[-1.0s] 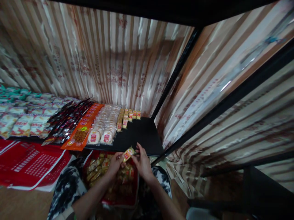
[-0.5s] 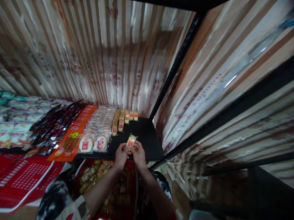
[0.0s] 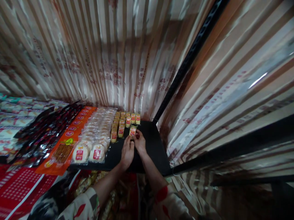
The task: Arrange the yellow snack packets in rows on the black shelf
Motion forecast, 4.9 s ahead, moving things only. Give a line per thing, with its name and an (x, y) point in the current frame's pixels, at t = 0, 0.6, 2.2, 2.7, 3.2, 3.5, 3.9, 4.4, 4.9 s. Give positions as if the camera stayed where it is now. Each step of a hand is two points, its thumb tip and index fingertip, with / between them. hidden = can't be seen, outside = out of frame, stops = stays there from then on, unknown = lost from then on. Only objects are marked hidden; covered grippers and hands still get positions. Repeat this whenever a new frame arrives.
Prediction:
yellow snack packet with red label: (133, 131) (128, 126) stops
yellow snack packet with red label: hidden hidden (107, 191) (104, 197) (102, 204) (104, 205) (114, 193) (122, 172) (129, 137)
left hand: (131, 142)/(132, 137) (129, 135)/(129, 130) (105, 192)/(108, 192) unknown
right hand: (133, 135)/(135, 130) (130, 129)/(131, 124) (116, 186)/(112, 183) (110, 207)/(106, 199) (109, 200)/(109, 189) (108, 198)/(109, 183) (118, 193)/(120, 181) (123, 174)/(123, 165) (129, 140)/(131, 136)

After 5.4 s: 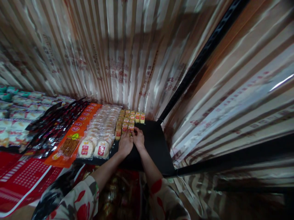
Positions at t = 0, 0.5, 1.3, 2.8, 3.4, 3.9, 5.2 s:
yellow snack packet with red label: hidden hidden hidden (108, 187) (117, 183) (126, 168) (129, 134)
left hand: (131, 137)/(131, 131) (130, 137)/(131, 130) (120, 165)/(126, 163) (108, 187)/(105, 184) (114, 191)/(111, 188) (122, 178)/(119, 173) (127, 150)/(129, 140)
right hand: (133, 131)/(133, 128) (132, 130)/(133, 126) (130, 153)/(129, 148) (116, 196)/(113, 185) (125, 189)/(130, 173) (128, 170)/(133, 158) (131, 137)/(133, 131)

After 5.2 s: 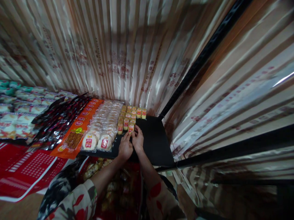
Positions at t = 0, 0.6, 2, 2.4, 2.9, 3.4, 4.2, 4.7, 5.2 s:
yellow snack packet with red label: hidden hidden hidden (112, 168) (112, 178) (115, 179) (120, 158) (125, 139) (124, 131)
left hand: (129, 144)/(131, 134) (123, 152)/(129, 147) (110, 167)/(108, 159) (105, 171)/(108, 166) (104, 183)/(107, 177) (112, 182)/(114, 179) (117, 166)/(115, 161) (121, 151)/(122, 140) (123, 144)/(125, 136)
right hand: (133, 132)/(135, 126) (135, 139)/(137, 134) (117, 165)/(115, 160) (119, 169)/(117, 164) (117, 176)/(116, 172) (120, 175)/(119, 168) (120, 163)/(123, 155) (127, 140)/(130, 132) (128, 134)/(127, 131)

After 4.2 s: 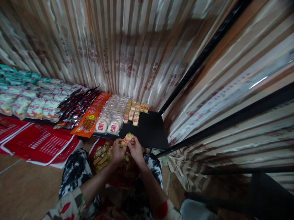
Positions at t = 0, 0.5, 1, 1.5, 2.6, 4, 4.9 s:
yellow snack packet with red label: (127, 139) (131, 124) (131, 119) (132, 119) stops
left hand: (125, 145)/(123, 142) (128, 134)/(129, 126) (129, 130)/(130, 124) (130, 127)/(131, 122) (133, 124)/(134, 121) (132, 125)/(135, 122) (131, 127)/(132, 120)
right hand: (127, 142)/(129, 137) (133, 126)/(136, 121) (133, 122)/(133, 120) (137, 123)/(136, 120) unknown

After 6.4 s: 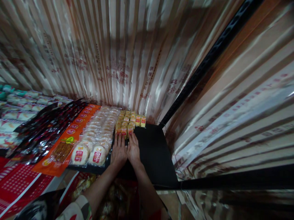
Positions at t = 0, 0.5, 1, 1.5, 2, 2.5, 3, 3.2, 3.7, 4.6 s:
yellow snack packet with red label: hidden hidden hidden hidden hidden hidden (90, 186) (98, 193) outside (110, 214)
left hand: (125, 146)/(123, 136) (125, 146)/(124, 136) (124, 147)/(123, 136) (123, 147)/(123, 136) (113, 178)/(119, 167) (80, 192)/(83, 181) (84, 194)/(87, 182) (93, 202)/(97, 187) outside outside/(108, 213)
right hand: (129, 145)/(129, 134) (130, 145)/(129, 134) (130, 144)/(129, 134) (131, 144)/(128, 136) (118, 172)/(116, 165) (91, 216)/(89, 216) (95, 214)/(91, 211) (98, 209)/(95, 204) outside/(105, 196) (117, 211)/(120, 196)

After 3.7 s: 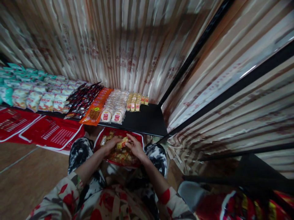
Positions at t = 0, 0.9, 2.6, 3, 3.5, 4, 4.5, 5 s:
yellow snack packet with red label: (122, 143) (130, 138) (145, 104) stops
left hand: (123, 141)/(124, 143) (131, 137)/(130, 137) (147, 107)/(146, 105) (147, 106)/(146, 105) (147, 107)/(146, 105) (147, 106)/(146, 105) (147, 106)/(146, 105) (146, 111)/(147, 109)
right hand: (126, 144)/(126, 135) (135, 136)/(135, 134) (147, 106)/(147, 104) (146, 106)/(145, 105) (146, 106)/(145, 103) (147, 106)/(146, 101) (146, 106)/(145, 102) (148, 110)/(147, 106)

